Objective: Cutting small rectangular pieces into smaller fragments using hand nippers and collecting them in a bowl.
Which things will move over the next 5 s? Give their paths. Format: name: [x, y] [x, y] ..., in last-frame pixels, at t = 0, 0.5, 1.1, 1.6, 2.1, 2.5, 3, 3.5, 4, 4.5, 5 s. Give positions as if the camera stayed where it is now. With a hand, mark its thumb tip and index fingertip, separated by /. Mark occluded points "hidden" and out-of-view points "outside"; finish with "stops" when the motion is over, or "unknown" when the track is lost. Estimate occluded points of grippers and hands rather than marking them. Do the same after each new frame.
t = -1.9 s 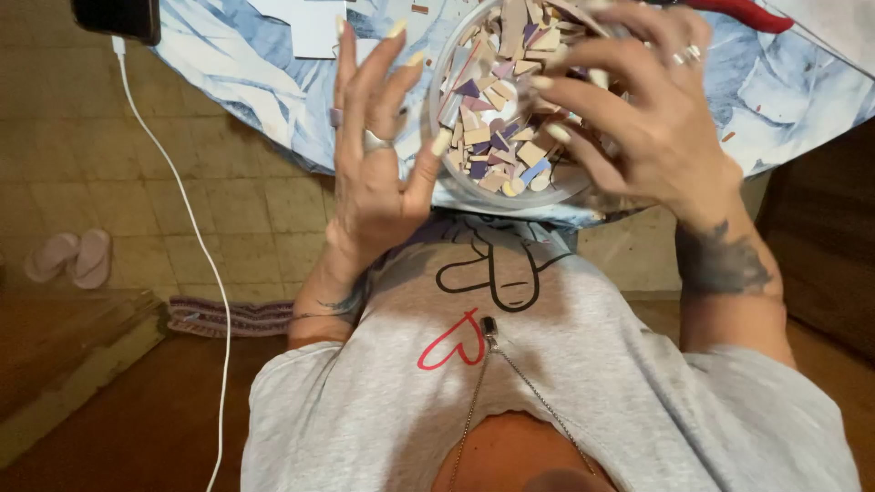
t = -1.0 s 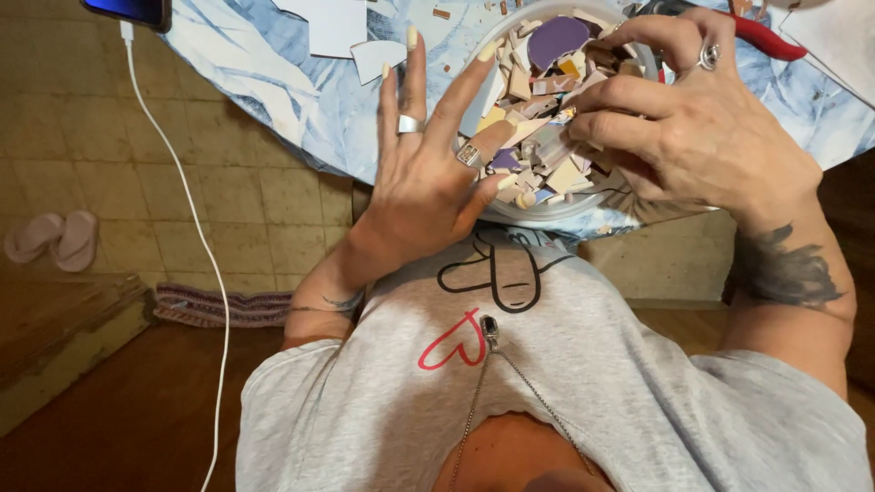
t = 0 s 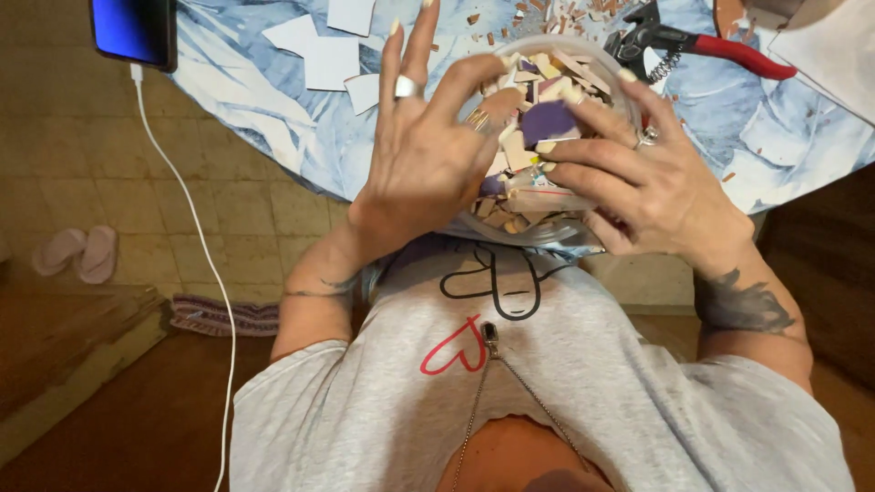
red-handled tile nippers: [680, 42] [680, 42] [680, 42] [680, 42] [680, 42] [680, 42] [680, 42] [680, 42] [680, 42] [680, 42] outside
small pink tile piece: hidden [519, 103] hidden hidden hidden hidden hidden [546, 153] [563, 150] [608, 78] [654, 3]
small clear zip bag: [544, 195] [551, 193] [543, 194] [546, 196] [532, 168] [493, 204] [535, 210] stops
left hand: [493, 133]/[492, 144] [504, 82]/[493, 75] [499, 84]/[526, 71] [510, 82]/[499, 93] [519, 85]/[523, 54] [513, 80]/[520, 54] [536, 125]/[513, 101] [512, 173]/[535, 162] [559, 152]/[572, 128] [547, 66]/[551, 63] outside
right hand: [588, 195]/[558, 170] [515, 200]/[529, 136] [549, 190]/[536, 147] [543, 191]/[536, 148] [596, 126]/[572, 114] [500, 240]/[516, 188] [527, 130]/[560, 112] [545, 157]/[599, 148] [571, 164]/[602, 170] [658, 142]/[696, 128] [816, 143]/[833, 167]

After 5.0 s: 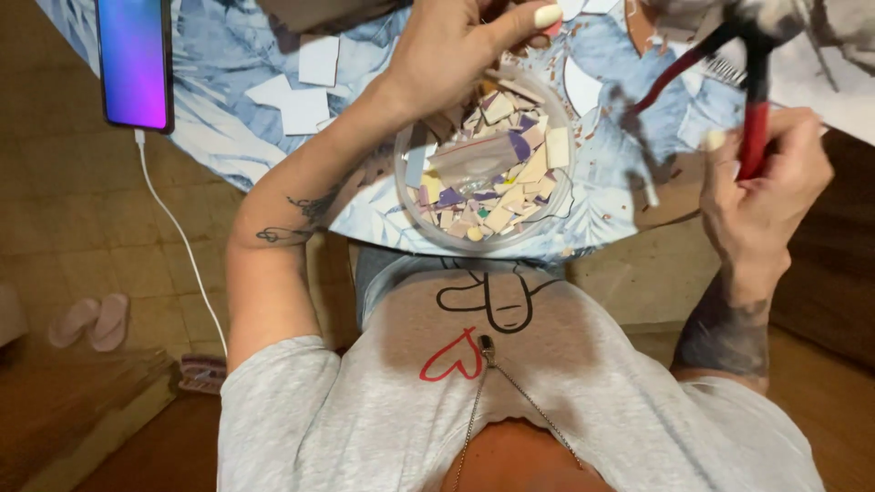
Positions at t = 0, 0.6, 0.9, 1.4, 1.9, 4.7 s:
red-handled tile nippers: [738, 61] [660, 62] [651, 63] [648, 69] [647, 60] [651, 69]
small pink tile piece: [552, 27] outside [618, 8] [615, 4] outside [620, 9]
left hand: [548, 12]/[492, 31] outside outside/[608, 1] outside/[591, 4] outside/[575, 8] [620, 0]/[592, 21]
right hand: [728, 127]/[747, 145] [653, 104]/[663, 71] [644, 102]/[658, 56] [647, 114]/[654, 64] [646, 102]/[663, 52] [657, 110]/[655, 66]

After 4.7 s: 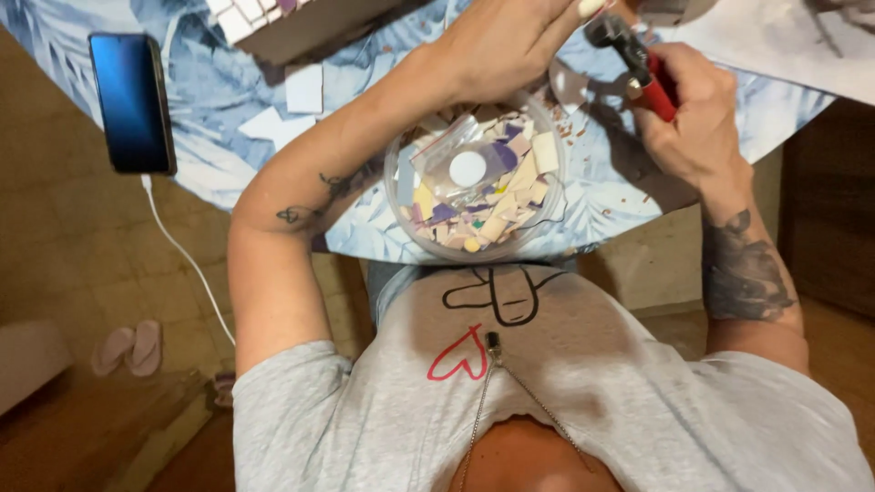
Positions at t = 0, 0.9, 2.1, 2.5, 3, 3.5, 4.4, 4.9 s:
small pink tile piece: [597, 12] [616, 4] hidden hidden [609, 2] [602, 9] stops
left hand: [595, 5]/[571, 25] outside/[573, 18] [609, 3]/[559, 15] [601, 20]/[560, 22] outside/[576, 22] outside/[569, 22] outside/[566, 20] outside/[573, 19]
right hand: [650, 102]/[645, 57] [659, 100]/[654, 66] [651, 96]/[658, 40] [653, 99]/[652, 51] [643, 95]/[648, 40] [641, 92]/[645, 42] [646, 95]/[641, 54] [637, 92]/[644, 35]

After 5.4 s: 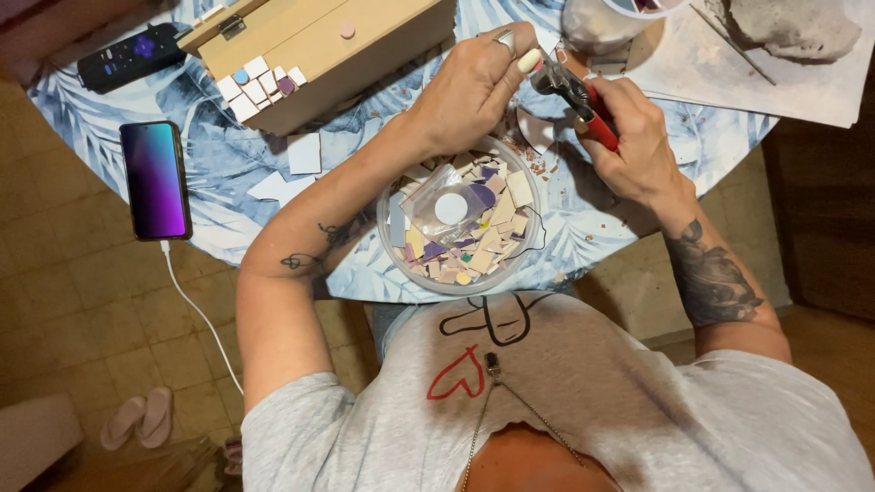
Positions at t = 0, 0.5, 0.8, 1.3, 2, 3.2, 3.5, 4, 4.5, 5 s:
left hand: [534, 54]/[509, 78] [535, 69]/[510, 80] [535, 80]/[505, 85] [539, 56]/[521, 75] [538, 56]/[527, 77] [535, 59]/[524, 76] [527, 61]/[513, 78] [532, 59]/[520, 81] [536, 70]/[508, 76] [534, 63]/[522, 79]
right hand: [585, 130]/[588, 85] [594, 135]/[588, 89] [600, 135]/[590, 94] [596, 132]/[592, 88] [595, 133]/[591, 95] [596, 132]/[591, 84] [595, 131]/[591, 78] [609, 129]/[601, 117] [602, 131]/[594, 85] [597, 130]/[591, 89]

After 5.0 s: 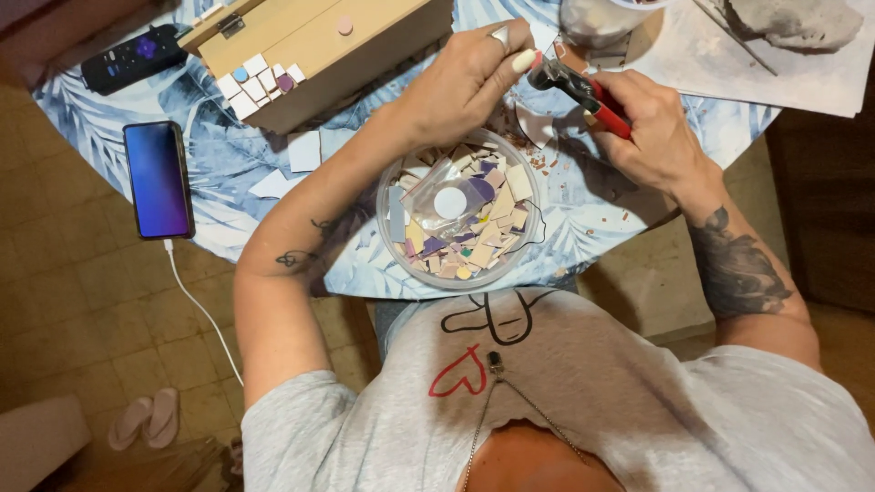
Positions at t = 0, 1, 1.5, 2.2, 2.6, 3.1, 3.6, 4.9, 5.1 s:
left hand: [530, 53]/[518, 71] [527, 60]/[506, 79] [532, 66]/[505, 75] [534, 61]/[510, 80] [542, 59]/[523, 74] [541, 70]/[509, 77] [540, 76]/[510, 80] [534, 59]/[526, 80] [533, 61]/[517, 82]

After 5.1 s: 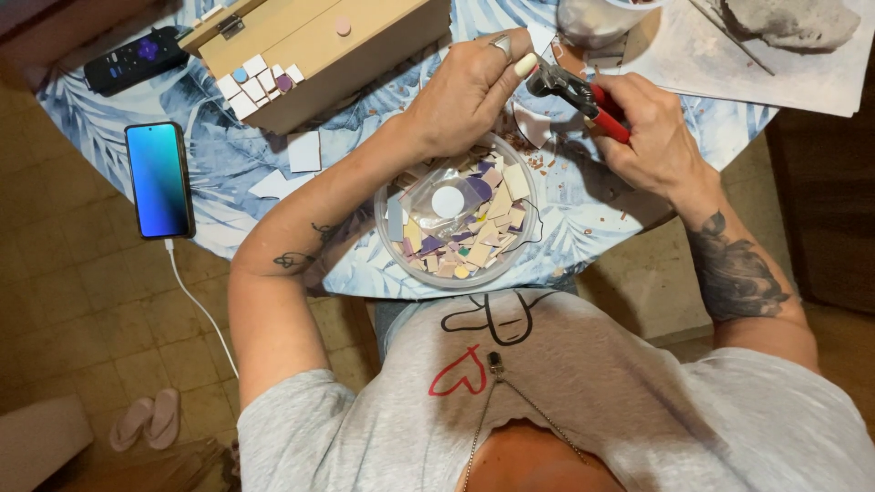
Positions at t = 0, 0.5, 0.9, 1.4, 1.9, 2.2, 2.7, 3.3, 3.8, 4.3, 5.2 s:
red-handled tile nippers: [584, 100] [587, 102] [582, 104] [581, 106] [580, 108] [580, 107] [580, 106] [582, 110] [576, 103] [574, 102] [622, 95]
left hand: [530, 60]/[515, 81] [529, 64]/[513, 80] [534, 74]/[502, 82] [530, 72]/[503, 81] [528, 77]/[498, 84] [518, 78]/[498, 83] [524, 80]/[500, 84] [523, 85]/[504, 88] [526, 60]/[511, 76] [531, 59]/[509, 79] [528, 43]/[524, 72]
right hand: [603, 131]/[594, 89] [600, 127]/[593, 82] [602, 130]/[590, 88] [605, 131]/[591, 89] [606, 136]/[589, 99] [602, 131]/[590, 91] [603, 133]/[588, 93] [611, 135]/[596, 116] [581, 132]/[582, 90] [583, 132]/[581, 103] [573, 112]/[581, 89]

